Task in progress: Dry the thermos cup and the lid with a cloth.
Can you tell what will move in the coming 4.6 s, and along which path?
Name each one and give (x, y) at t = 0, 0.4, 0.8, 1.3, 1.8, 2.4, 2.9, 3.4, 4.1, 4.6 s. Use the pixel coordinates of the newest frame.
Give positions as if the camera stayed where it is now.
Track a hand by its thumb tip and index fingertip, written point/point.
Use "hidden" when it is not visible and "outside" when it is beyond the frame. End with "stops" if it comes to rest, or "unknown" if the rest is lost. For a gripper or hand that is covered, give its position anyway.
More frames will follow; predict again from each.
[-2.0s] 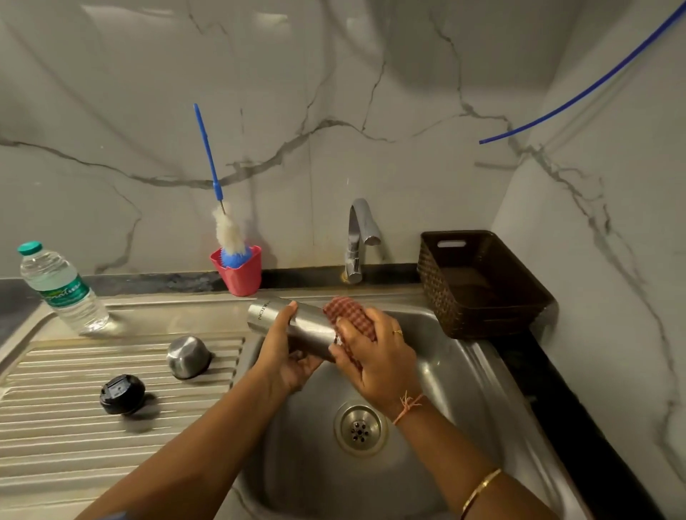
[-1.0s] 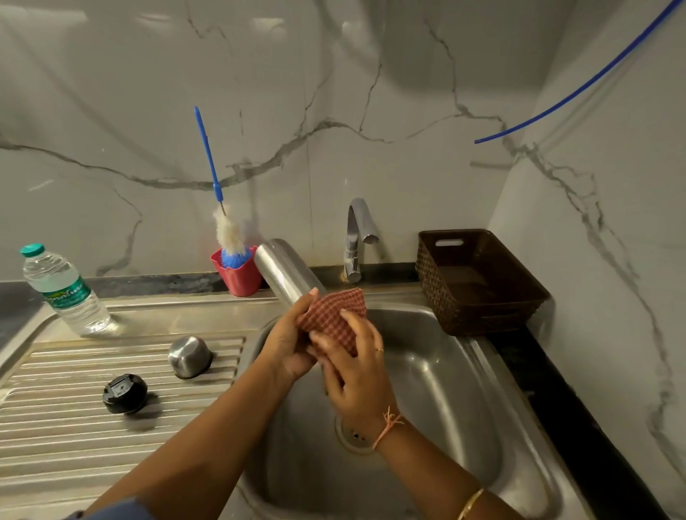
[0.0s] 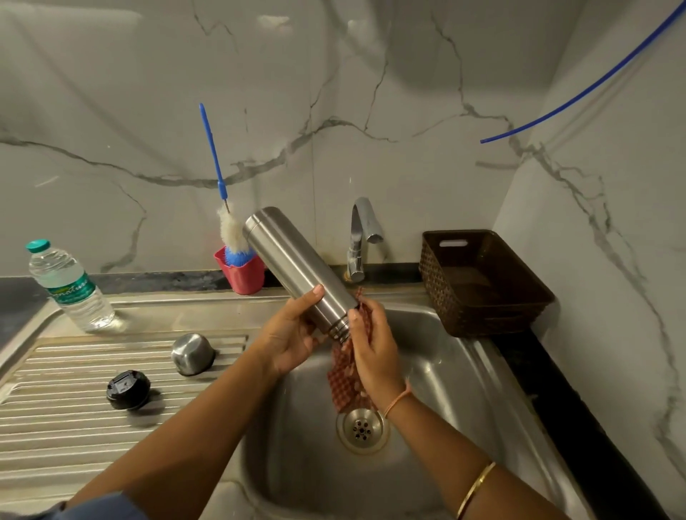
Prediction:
stainless steel thermos bottle: (300, 271) (289, 296) (285, 281) (291, 272) (285, 297) (288, 293) (286, 285) (292, 278) (315, 329) (313, 343)
red checkered cloth: (347, 370) (349, 308) (333, 316) (338, 323) (329, 337) (333, 334) (336, 367) (338, 346) (328, 321) (322, 309)
left hand: (332, 287)/(327, 291) (318, 300)/(322, 317) (320, 292)/(323, 304) (328, 289)/(312, 295) (324, 297)/(315, 321) (332, 296)/(321, 318) (348, 319)/(316, 308) (331, 297)/(323, 305) (342, 360)/(337, 339) (330, 388)/(312, 326)
right hand: (349, 312)/(348, 296) (316, 352)/(327, 350) (315, 332)/(342, 284) (332, 347)/(359, 290) (327, 353)/(349, 297) (320, 348)/(344, 299) (363, 312)/(340, 326) (325, 307)/(329, 281) (319, 299)/(337, 263) (301, 279)/(298, 251)

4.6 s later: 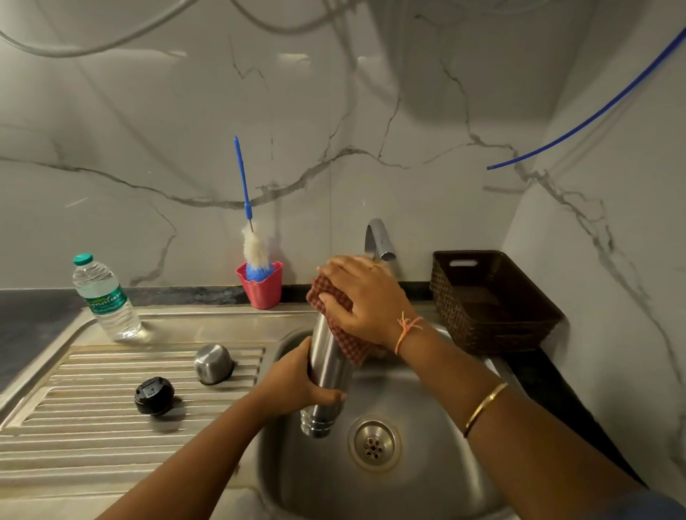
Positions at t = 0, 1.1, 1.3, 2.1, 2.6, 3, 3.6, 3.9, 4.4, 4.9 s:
stainless steel thermos bottle: (330, 354) (340, 342) (327, 321) (331, 326) (347, 327) (323, 327) (322, 354) (323, 326) (331, 320) (332, 342)
red checkered cloth: (341, 319) (351, 304) (353, 328) (347, 289) (365, 319) (331, 313) (324, 306) (358, 355) (375, 363) (361, 341)
left hand: (346, 397)/(329, 338) (366, 384)/(362, 341) (354, 377)/(352, 338) (355, 372)/(350, 324) (339, 324)/(330, 281) (338, 269)/(311, 260) (322, 282)/(317, 282) (316, 264)/(307, 260) (320, 270)/(315, 248) (341, 271)/(321, 269)
right hand: (322, 291)/(319, 266) (355, 250)/(348, 244) (347, 284)/(333, 283) (316, 273)/(353, 237) (323, 310)/(369, 276) (307, 318)/(341, 253) (329, 287)/(333, 249) (349, 309)/(330, 320) (359, 291)/(330, 315) (314, 314)/(335, 281)

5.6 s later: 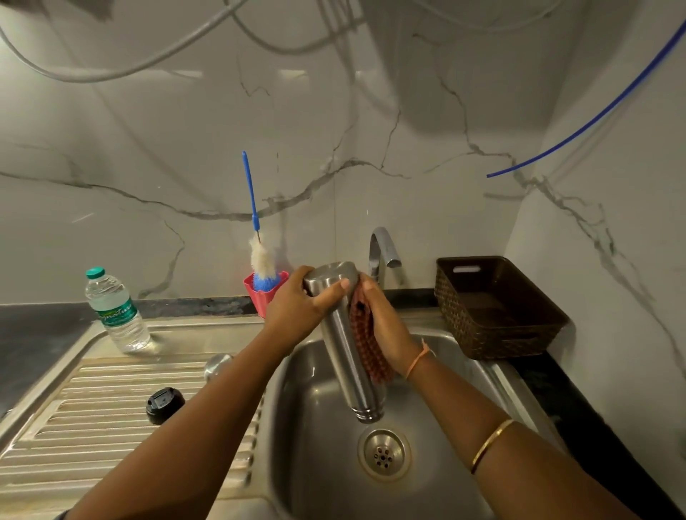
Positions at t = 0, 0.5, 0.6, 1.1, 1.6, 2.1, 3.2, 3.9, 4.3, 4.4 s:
stainless steel thermos bottle: (344, 341) (345, 337) (347, 330) (350, 326) (317, 309) (334, 330) (350, 376) (364, 375) (354, 360) (345, 358)
red checkered cloth: (368, 335) (366, 323) (378, 326) (381, 326) (359, 334) (390, 327) (362, 324) (371, 323) (361, 328) (371, 344)
left hand: (349, 278)/(327, 273) (357, 285)/(332, 267) (350, 279)/(336, 257) (356, 274)/(332, 258) (277, 274)/(269, 286) (273, 311)/(285, 331) (382, 375)/(355, 347) (387, 362)/(367, 338) (370, 343)/(353, 320) (365, 347)/(351, 325)
right hand: (358, 281)/(338, 276) (360, 257)/(335, 255) (363, 267)/(338, 284) (363, 263)/(337, 285) (360, 372)/(349, 318) (387, 310)/(388, 304) (355, 316)/(370, 300) (370, 292)/(363, 295) (351, 317)/(355, 281) (351, 316)/(357, 282)

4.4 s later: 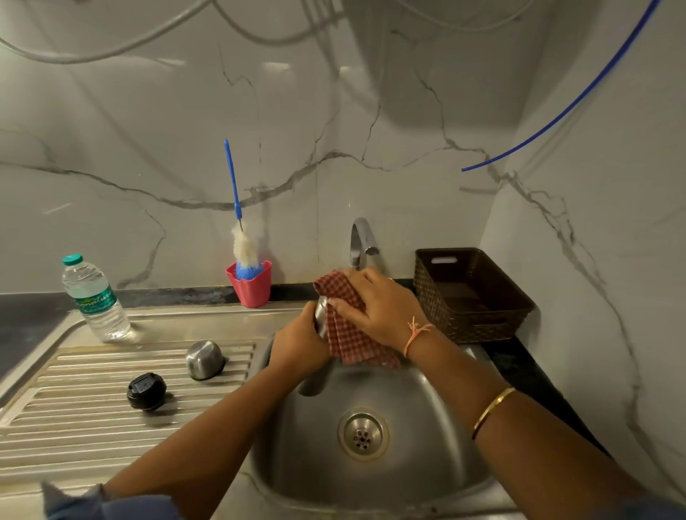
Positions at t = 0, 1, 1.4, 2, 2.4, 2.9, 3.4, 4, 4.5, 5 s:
stainless steel thermos bottle: (324, 341) (334, 338) (295, 317) (338, 325) (347, 340) (329, 342) (353, 327) (324, 358) (221, 357) (57, 383)
red checkered cloth: (348, 325) (357, 322) (353, 350) (384, 324) (400, 338) (399, 357) (396, 385) (370, 390) (255, 388) (162, 416)
left hand: (343, 330)/(330, 310) (356, 333)/(338, 310) (300, 299)/(287, 309) (322, 307)/(338, 335) (337, 321)/(346, 349) (323, 325)/(322, 350) (329, 323)/(352, 350) (308, 352)/(315, 368) (244, 383)/(221, 332) (63, 414)/(61, 339)
right hand: (328, 298)/(336, 267) (350, 286)/(360, 262) (351, 334)/(351, 315) (374, 313)/(385, 280) (388, 323)/(399, 296) (398, 319)/(398, 330) (360, 358)/(373, 313) (324, 372)/(335, 321) (205, 363)/(232, 318) (123, 377)/(169, 337)

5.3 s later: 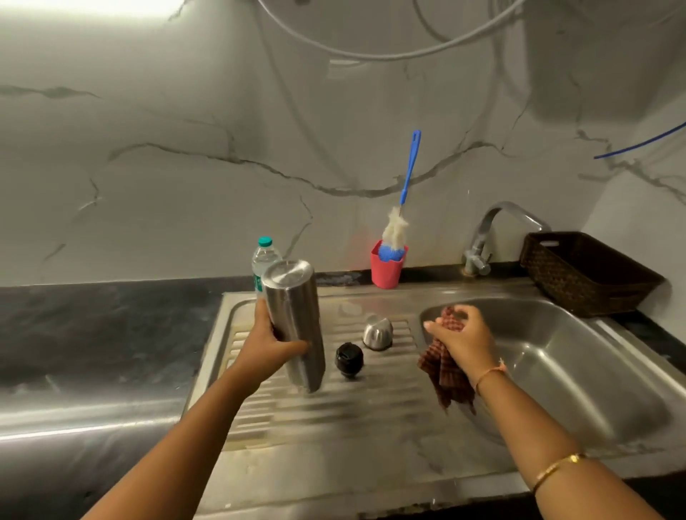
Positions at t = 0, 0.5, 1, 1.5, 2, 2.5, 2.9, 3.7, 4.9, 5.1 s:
stainless steel thermos bottle: (297, 324) (304, 295) (308, 291) stops
red checkered cloth: (446, 362) (447, 342) (445, 343) (444, 351) (456, 364) (485, 360) (522, 327) (591, 324) (574, 316) (550, 289)
black thermos lid: (349, 359) (349, 359) (349, 359) (349, 359) (349, 359) (365, 360) (481, 343) (561, 315) (549, 304) (545, 316)
left hand: (309, 346)/(284, 293) (313, 313)/(297, 272) (319, 307)/(297, 269) (318, 318)/(290, 271) (327, 379)/(309, 343) (376, 370)/(369, 344) (496, 352)/(477, 333) (576, 326)/(555, 302) (569, 314)/(547, 293) (564, 314)/(536, 307)
right hand: (425, 322)/(448, 307) (433, 310)/(448, 304) (438, 308)/(451, 304) (438, 317)/(451, 310) (450, 340)/(461, 330) (480, 339)/(482, 332) (515, 306)/(510, 296) (568, 279)/(551, 295) (551, 281)/(558, 287) (550, 286)/(558, 287)

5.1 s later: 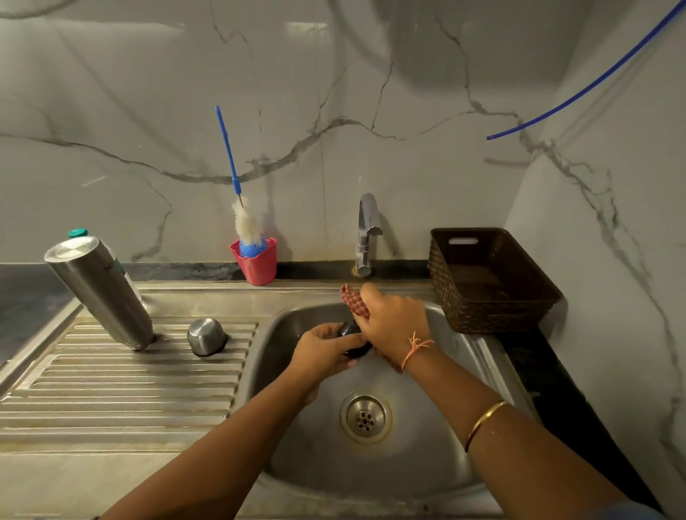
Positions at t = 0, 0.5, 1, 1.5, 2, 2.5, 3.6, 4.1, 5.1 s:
red checkered cloth: (357, 308) (341, 324) (372, 359) (389, 370) (386, 367) (375, 362) (364, 364) (383, 380) (362, 366)
black thermos lid: (355, 339) (325, 334) (340, 331) (352, 346) (363, 330) (348, 335) (335, 331) (340, 346) (335, 332)
left hand: (365, 340)/(352, 326) (331, 317)/(342, 324) (349, 333)/(351, 319) (361, 357)/(363, 338) (375, 352)/(366, 311) (362, 355)/(345, 321) (342, 353)/(332, 316) (353, 369)/(349, 330) (352, 347)/(334, 324)
right hand: (356, 304)/(368, 306) (344, 335)/(341, 301) (368, 306)/(359, 317) (367, 315)/(363, 330) (381, 311)/(374, 315) (368, 313)/(363, 316) (334, 348)/(341, 309) (344, 362)/(349, 325) (349, 340)/(350, 331)

